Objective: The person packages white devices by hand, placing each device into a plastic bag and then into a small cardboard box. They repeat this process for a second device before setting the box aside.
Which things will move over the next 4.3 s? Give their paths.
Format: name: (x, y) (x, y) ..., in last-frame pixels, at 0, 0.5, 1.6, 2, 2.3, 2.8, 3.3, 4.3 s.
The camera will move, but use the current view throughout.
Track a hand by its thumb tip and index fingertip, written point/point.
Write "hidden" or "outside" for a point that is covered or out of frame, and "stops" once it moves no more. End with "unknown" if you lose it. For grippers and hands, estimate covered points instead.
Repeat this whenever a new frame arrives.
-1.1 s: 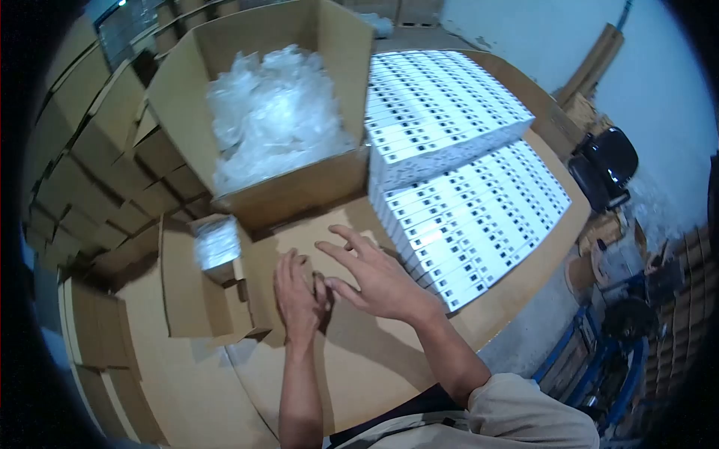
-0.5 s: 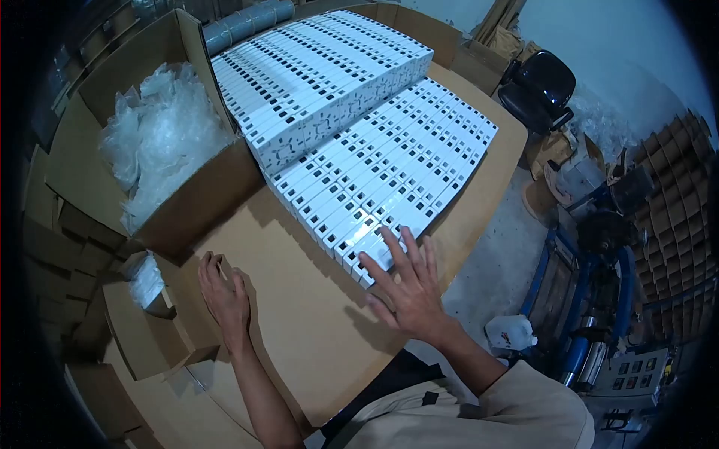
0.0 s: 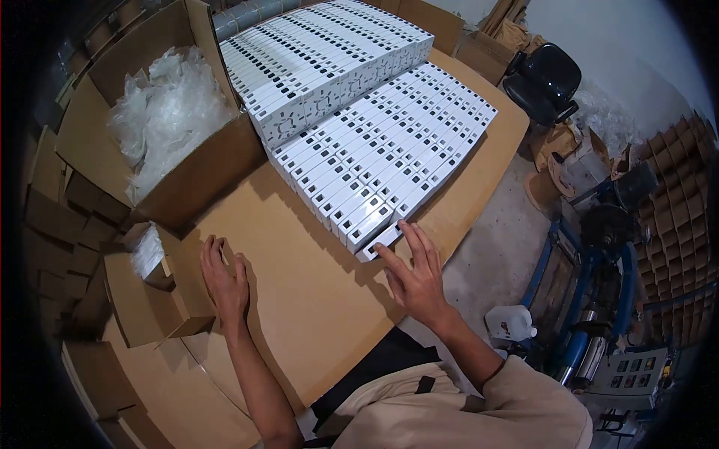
small white device box with red logo: (380, 241) (387, 260) (211, 230) (206, 218) (213, 220) (218, 225) stops
left hand: (235, 258)/(221, 241) (236, 256)/(220, 241) (197, 241)/(197, 235) (200, 238)/(196, 231) (213, 243)/(199, 232) (214, 247)/(203, 236) (210, 249)/(191, 233) (151, 106)/(146, 113)
right hand: (391, 272)/(379, 246) (410, 270)/(400, 254) (232, 236)/(218, 219) (231, 228)/(225, 215) (239, 224)/(239, 212) (244, 224)/(241, 207) (250, 222)/(242, 200) (256, 220)/(249, 199)

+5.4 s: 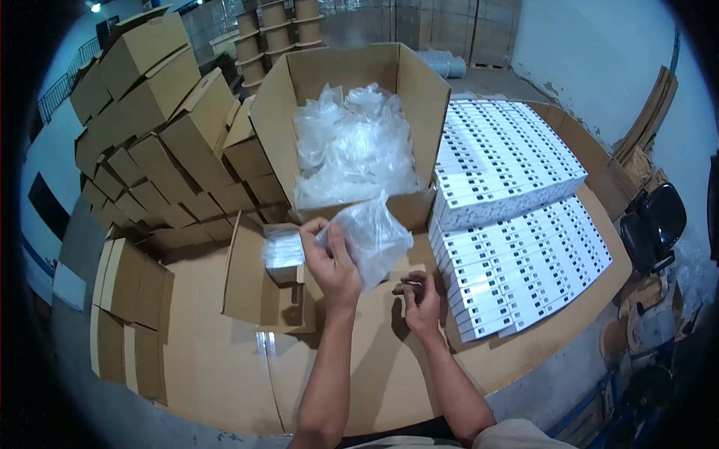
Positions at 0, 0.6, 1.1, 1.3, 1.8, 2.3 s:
clear plastic bag: (371, 238) (370, 309) (377, 319) (377, 317) (376, 325) (381, 292)
left hand: (333, 224)/(330, 227) (337, 287)/(339, 293) (356, 292)/(353, 296) (358, 290)/(358, 299) (365, 297)/(362, 311) (349, 288)/(361, 295)
right hand: (406, 287)/(409, 277) (392, 303)/(401, 314) (394, 297)/(398, 304) (402, 287)/(400, 300) (390, 303)/(393, 290) (405, 283)/(405, 283)

